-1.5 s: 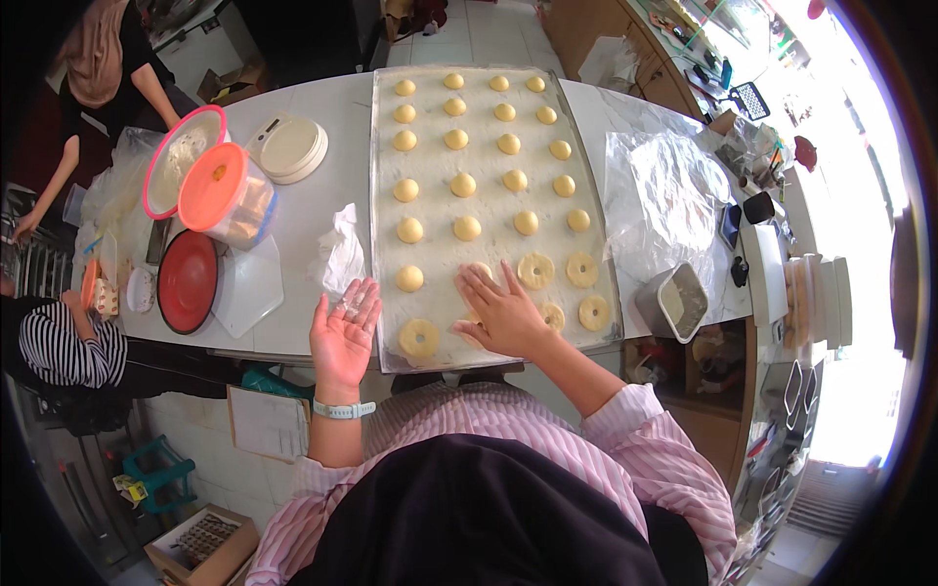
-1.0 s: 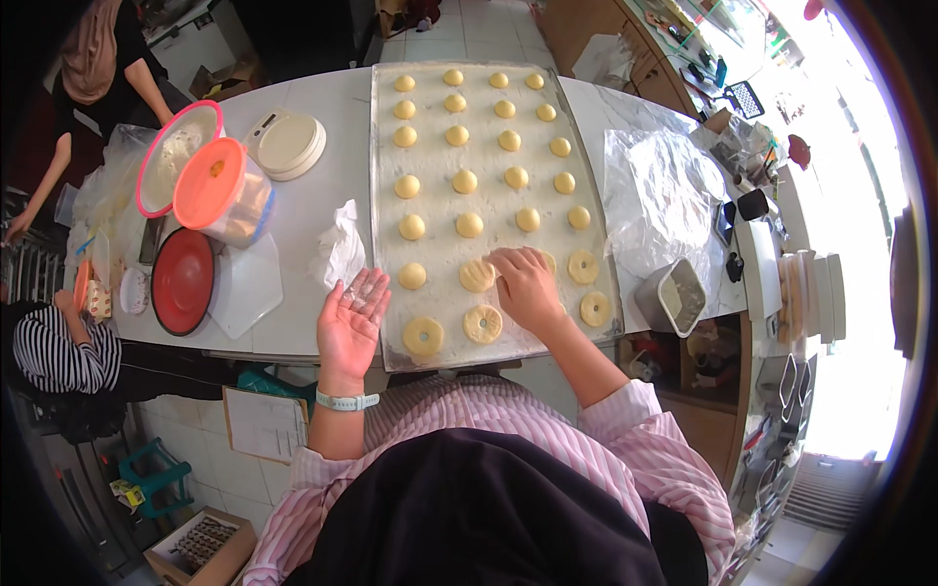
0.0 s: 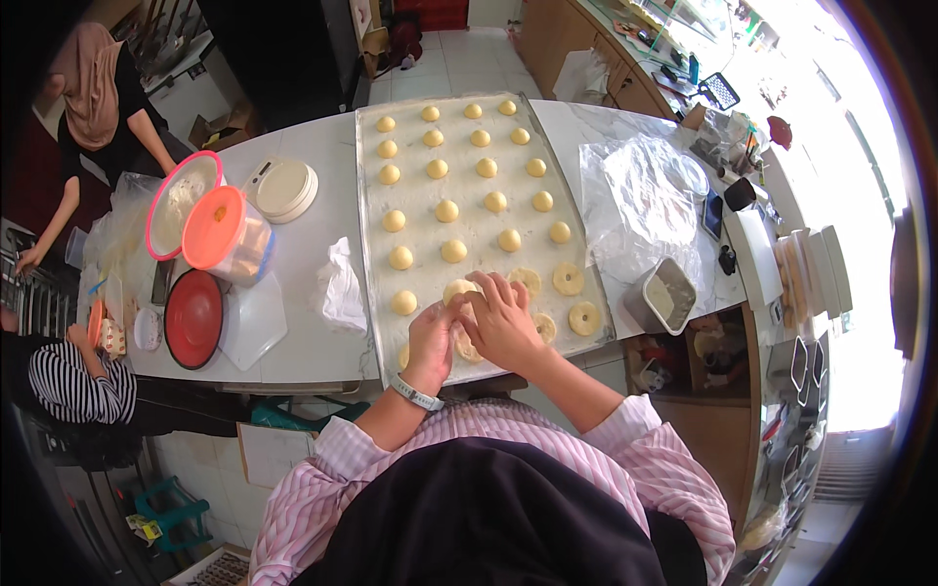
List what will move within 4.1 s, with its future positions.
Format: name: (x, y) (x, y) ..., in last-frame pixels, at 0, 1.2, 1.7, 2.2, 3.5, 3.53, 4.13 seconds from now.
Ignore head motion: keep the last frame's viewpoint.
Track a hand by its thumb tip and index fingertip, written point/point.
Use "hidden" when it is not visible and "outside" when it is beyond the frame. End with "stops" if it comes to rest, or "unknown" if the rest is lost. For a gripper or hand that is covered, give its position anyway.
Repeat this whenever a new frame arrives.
pale yellow dough piece: (462, 294) (487, 304) (488, 307) (488, 310) (477, 286) (477, 283) (459, 291)
left hand: (456, 298)/(463, 299) (476, 291)/(479, 284) (478, 289)/(483, 288) (479, 291)/(483, 292) (426, 267)/(437, 254) (421, 268)/(430, 253) (420, 282)/(412, 256)
right hand: (467, 320)/(472, 297) (501, 296)/(495, 283) (501, 297)/(495, 283) (498, 302)/(492, 288) (478, 286)/(469, 278) (477, 283)/(468, 275) (459, 289)/(452, 278)

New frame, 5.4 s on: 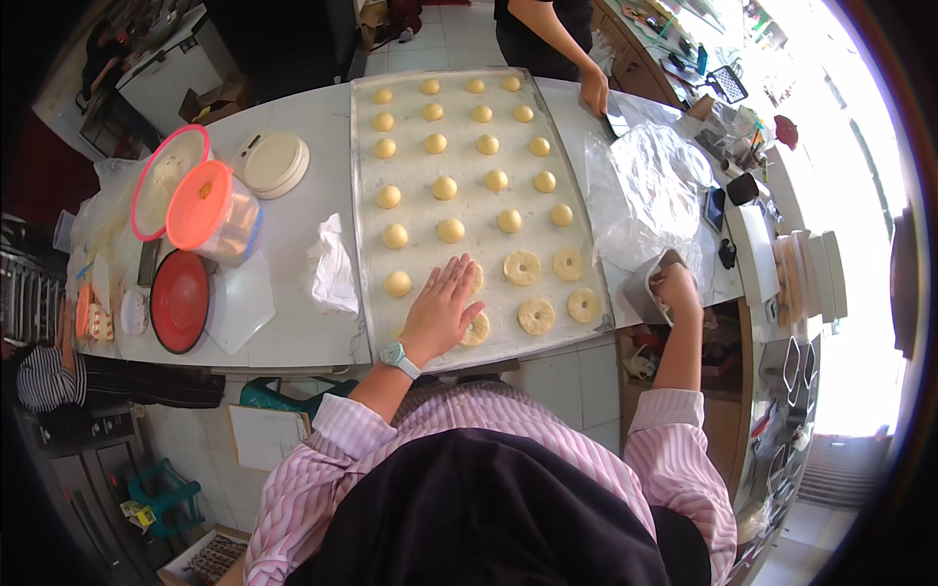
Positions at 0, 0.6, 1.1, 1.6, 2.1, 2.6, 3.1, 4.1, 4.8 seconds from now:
pale yellow dough piece: (397, 283) (397, 283) (396, 282) (397, 284) (402, 285) (409, 283) (439, 289) (444, 300) (446, 294)
left hand: (480, 304)/(471, 267) (375, 283)/(444, 279) (271, 344)/(306, 321) (293, 339)/(321, 319) (376, 313)/(393, 310) (409, 282)/(421, 279) (430, 283)/(429, 268) (433, 283)/(441, 279) (434, 282)/(442, 281)
right hand: (659, 283)/(658, 281) (450, 329)/(445, 294) (393, 325)/(385, 281) (419, 290)/(407, 285) (408, 300)/(409, 275) (423, 301)/(423, 277) (446, 288)/(440, 268) (451, 289)/(444, 273) (458, 286)/(452, 271)

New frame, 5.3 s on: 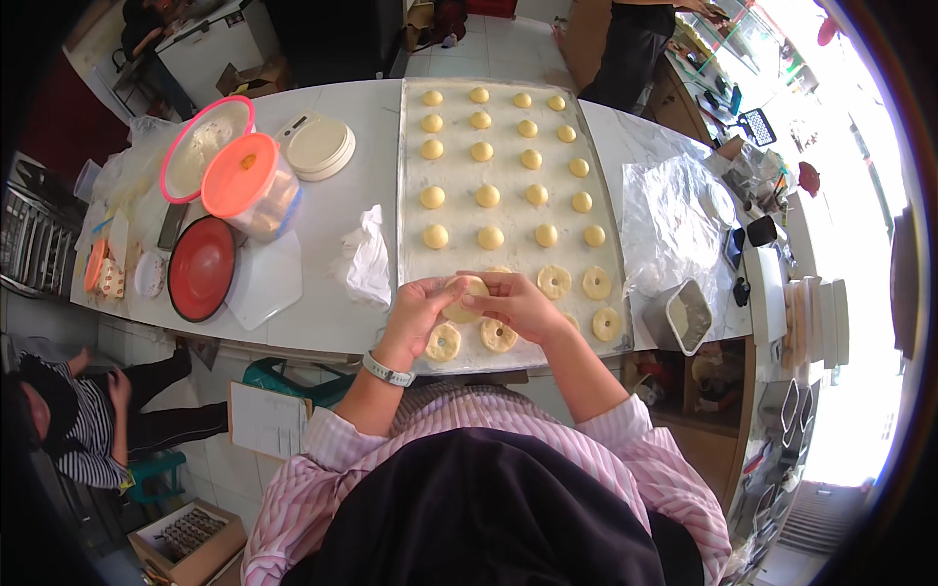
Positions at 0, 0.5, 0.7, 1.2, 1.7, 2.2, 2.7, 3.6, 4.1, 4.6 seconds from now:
pale yellow dough piece: (465, 297) (444, 287) stops
pale yellow dough piece: (435, 236) (435, 236) (435, 236) (435, 236) (435, 236) (434, 238) (435, 236) (439, 239) (451, 249) (478, 258)
crumpled white cloth: (365, 258) (365, 258) (369, 257) (277, 259) (273, 276) stops
left hand: (459, 283)/(461, 280) (347, 262)/(336, 247) (368, 275)/(363, 246) (273, 290)/(272, 268) (408, 255)/(446, 268) (311, 272)/(356, 261) (323, 275)/(354, 263) (388, 272)/(410, 269) (446, 251)/(456, 255) (482, 262)/(476, 244)
right hand: (471, 295)/(461, 282) (477, 273)/(478, 252) (640, 267)/(642, 251) (671, 316)/(673, 310) (527, 303)/(525, 279) (418, 279)/(425, 235) (438, 249)/(436, 219) (443, 254)/(444, 236) (458, 279)/(463, 253) (496, 264)/(496, 243)

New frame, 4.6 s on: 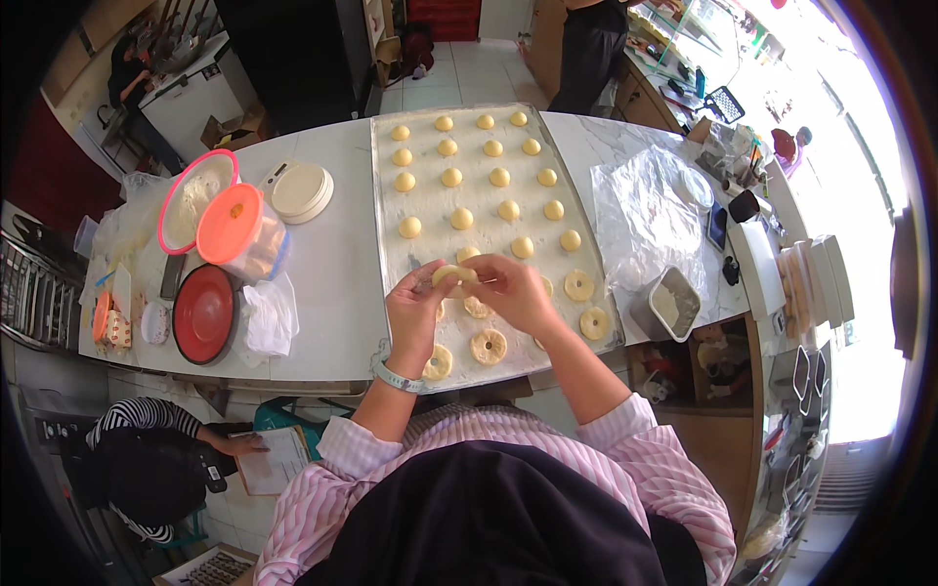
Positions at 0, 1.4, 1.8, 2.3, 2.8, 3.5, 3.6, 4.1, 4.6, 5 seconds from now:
pale yellow dough piece: (454, 277) (464, 296) (468, 306) (469, 307) (463, 305) (434, 278) (437, 279) (436, 278) (451, 287) (452, 297)
left hand: (457, 280)/(450, 264) (452, 283)/(457, 280) (456, 288)/(463, 285) (458, 291)/(464, 289) (451, 286)/(460, 287) (412, 268)/(407, 237) (414, 268)/(405, 235) (393, 276)/(388, 248) (436, 278)/(442, 273) (441, 283)/(448, 285)
right hand: (471, 280)/(469, 261) (477, 288)/(472, 272) (475, 293)/(468, 279) (475, 296)/(469, 282) (467, 297)/(461, 277) (437, 278)/(427, 267) (437, 278)/(427, 268) (439, 275)/(431, 263) (456, 281)/(448, 263) (462, 287)/(453, 270)

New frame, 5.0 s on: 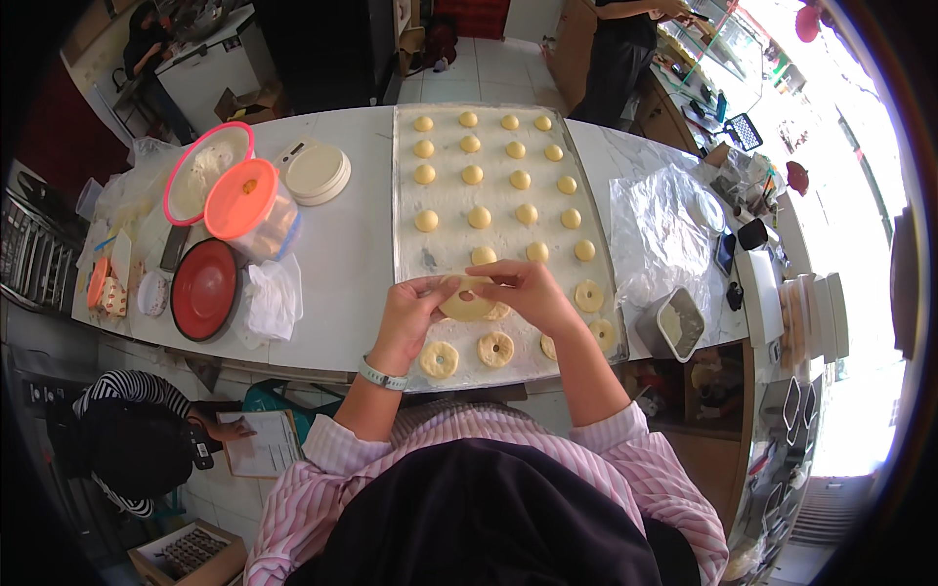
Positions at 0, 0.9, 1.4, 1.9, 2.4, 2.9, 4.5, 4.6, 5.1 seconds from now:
pale yellow dough piece: (467, 297) (437, 263) (431, 258) stops
pale yellow dough piece: (484, 256) (484, 256) (484, 256) (484, 256) (484, 256) (483, 257) (474, 269) (476, 269) (497, 281)
left hand: (457, 282)/(462, 283) (363, 269)/(376, 270) (354, 271)/(365, 271) (394, 257)/(410, 259) (405, 250)/(465, 260) (361, 280)/(399, 272) (471, 273)/(480, 277) (473, 272)/(483, 274) (486, 277)/(486, 265)
right hand: (478, 288)/(470, 269) (441, 267)/(438, 255) (679, 290)/(681, 289) (673, 326)/(671, 318) (480, 286)/(488, 253) (465, 288)/(472, 252) (480, 295)/(486, 274) (483, 292)/(489, 272) (504, 277)/(502, 261)

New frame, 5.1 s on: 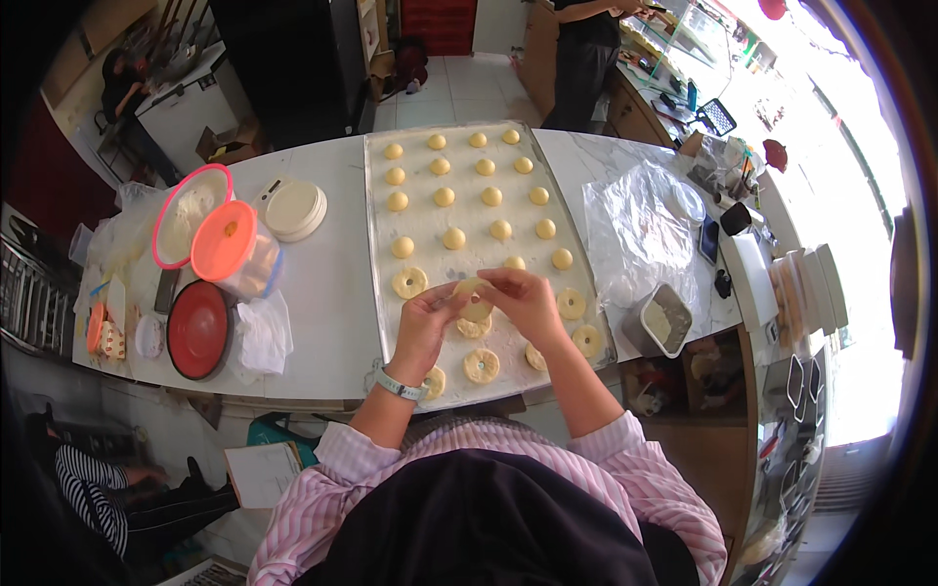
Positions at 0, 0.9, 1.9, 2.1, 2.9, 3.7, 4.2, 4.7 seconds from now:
pale yellow dough piece: (473, 299) (472, 317) (475, 325) (477, 320) (475, 319) (465, 317) (461, 275) (460, 276)
left hand: (463, 296)/(462, 284) (462, 301)/(467, 301) (478, 312)/(479, 308) (474, 309)/(476, 304) (468, 303)/(475, 303) (458, 298)/(466, 299) (385, 279)/(392, 274) (462, 295)/(457, 277)
right hand: (480, 294)/(477, 278) (484, 312)/(479, 297) (482, 319)/(467, 304) (484, 317)/(472, 300) (486, 304)/(479, 290) (473, 306)/(468, 288) (475, 269)/(477, 254) (662, 322)/(662, 318)

